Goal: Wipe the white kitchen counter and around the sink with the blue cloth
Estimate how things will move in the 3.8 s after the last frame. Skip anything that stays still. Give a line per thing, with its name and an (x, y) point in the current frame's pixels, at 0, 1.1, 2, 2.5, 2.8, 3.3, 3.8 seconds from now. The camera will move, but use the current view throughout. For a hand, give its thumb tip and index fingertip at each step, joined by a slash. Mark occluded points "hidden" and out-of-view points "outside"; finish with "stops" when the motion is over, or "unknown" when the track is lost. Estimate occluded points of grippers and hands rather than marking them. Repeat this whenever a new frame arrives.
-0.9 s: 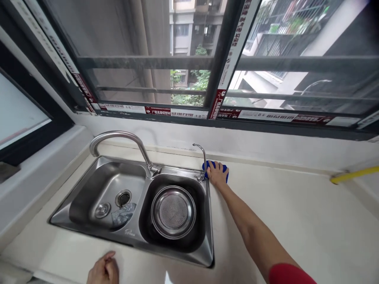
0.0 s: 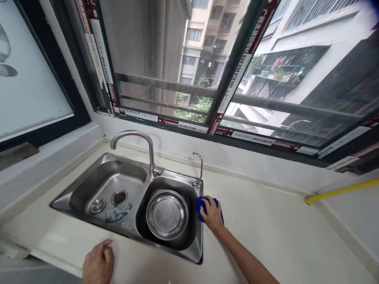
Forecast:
blue cloth: (208, 210) (203, 218) (208, 190) (210, 217) (209, 244) (201, 271) (166, 266)
right hand: (203, 207)/(201, 199) (199, 217)/(196, 215) (203, 188)/(199, 184) (203, 214)/(198, 210) (204, 243)/(197, 238) (195, 271)/(185, 257) (160, 268)/(151, 252)

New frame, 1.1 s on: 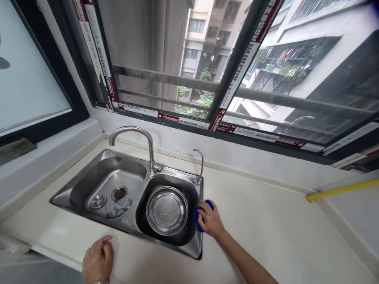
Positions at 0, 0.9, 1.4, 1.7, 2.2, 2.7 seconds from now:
blue cloth: (203, 215) (209, 187) (210, 214) (209, 241) (201, 267) (166, 261)
right hand: (200, 214)/(197, 212) (203, 185)/(200, 181) (203, 212)/(199, 207) (204, 240)/(197, 235) (194, 267)/(185, 253) (160, 263)/(151, 248)

